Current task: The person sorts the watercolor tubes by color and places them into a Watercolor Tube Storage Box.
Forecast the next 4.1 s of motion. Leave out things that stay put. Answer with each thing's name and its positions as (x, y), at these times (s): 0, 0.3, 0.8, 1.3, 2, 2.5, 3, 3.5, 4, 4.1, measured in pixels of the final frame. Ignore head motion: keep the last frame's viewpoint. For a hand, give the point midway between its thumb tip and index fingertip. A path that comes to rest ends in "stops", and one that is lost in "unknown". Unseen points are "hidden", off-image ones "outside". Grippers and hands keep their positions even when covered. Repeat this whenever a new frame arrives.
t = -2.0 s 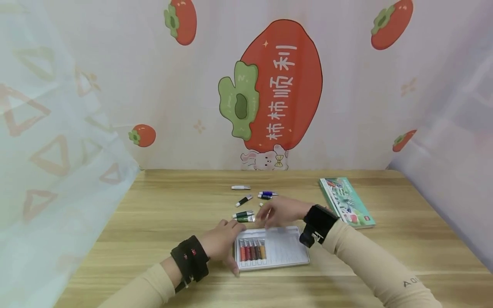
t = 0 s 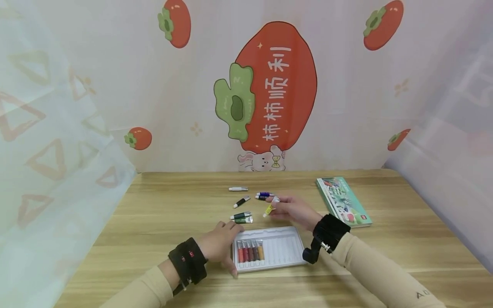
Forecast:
yellow paint tube: (270, 209) (273, 210) (268, 235) (266, 249) stops
right hand: (266, 206) (269, 203) (263, 226) (258, 243) (261, 253) (261, 257) (260, 256) (260, 207) (261, 191) (261, 193)

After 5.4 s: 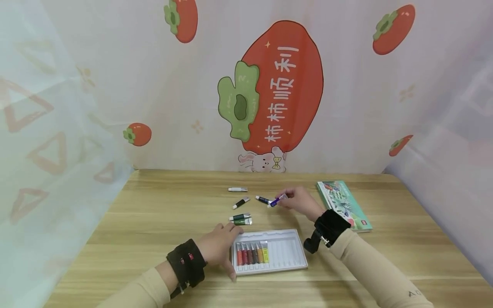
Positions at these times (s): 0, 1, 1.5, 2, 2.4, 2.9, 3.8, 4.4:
bright blue paint tube: (277, 200) (282, 216) (273, 251) stops
right hand: (274, 202) (276, 209) (265, 244) (264, 247) (266, 255) (265, 258) (268, 221) (262, 200)

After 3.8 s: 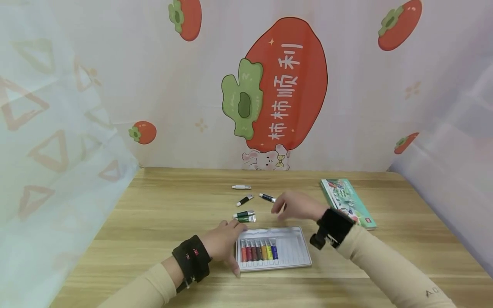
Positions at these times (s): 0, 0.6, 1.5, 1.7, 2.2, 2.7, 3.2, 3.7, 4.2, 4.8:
dark navy paint tube: (267, 198) (267, 198) (269, 197) (270, 195) (278, 212) (282, 247) stops
right hand: (272, 219) (265, 198) (270, 199) (270, 193) (276, 203) (274, 237) (272, 243) (274, 252) stops

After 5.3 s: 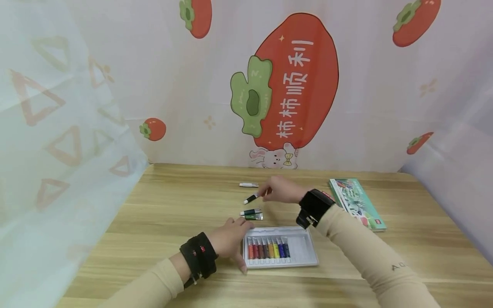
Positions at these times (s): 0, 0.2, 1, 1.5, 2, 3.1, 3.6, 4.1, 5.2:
white paint tube: (249, 185) (249, 185) (249, 185) (249, 185) (254, 185) (249, 181) (258, 189) (287, 226) (291, 245)
left hand: (249, 250) (247, 250) (247, 246) (246, 197) (251, 185) (249, 178) (256, 184) (284, 220) (289, 240)
right hand: (258, 202) (254, 207) (296, 245) stops

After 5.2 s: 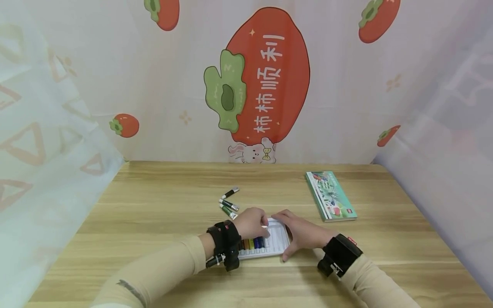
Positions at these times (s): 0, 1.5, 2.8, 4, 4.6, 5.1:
black paint tube: (230, 193) (230, 193) (232, 193) (242, 195) (266, 227) (270, 235)
left hand: (264, 233) (264, 245) (230, 194) (242, 188) (264, 218) (268, 227)

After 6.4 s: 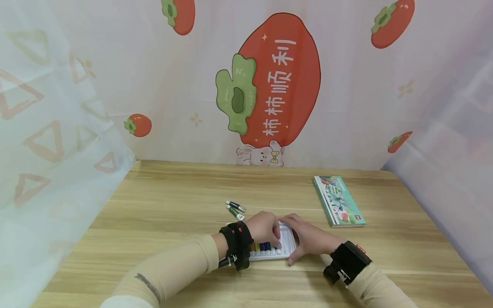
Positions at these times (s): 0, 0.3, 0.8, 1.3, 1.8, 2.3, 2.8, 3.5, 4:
dark green paint tube: (236, 205) (236, 205) (236, 205) (237, 206) (238, 207) (239, 204) (245, 194) (279, 235) (281, 241)
left hand: (276, 246) (275, 248) (274, 248) (249, 213) (235, 209) (237, 207) (247, 196) (277, 229) (281, 234)

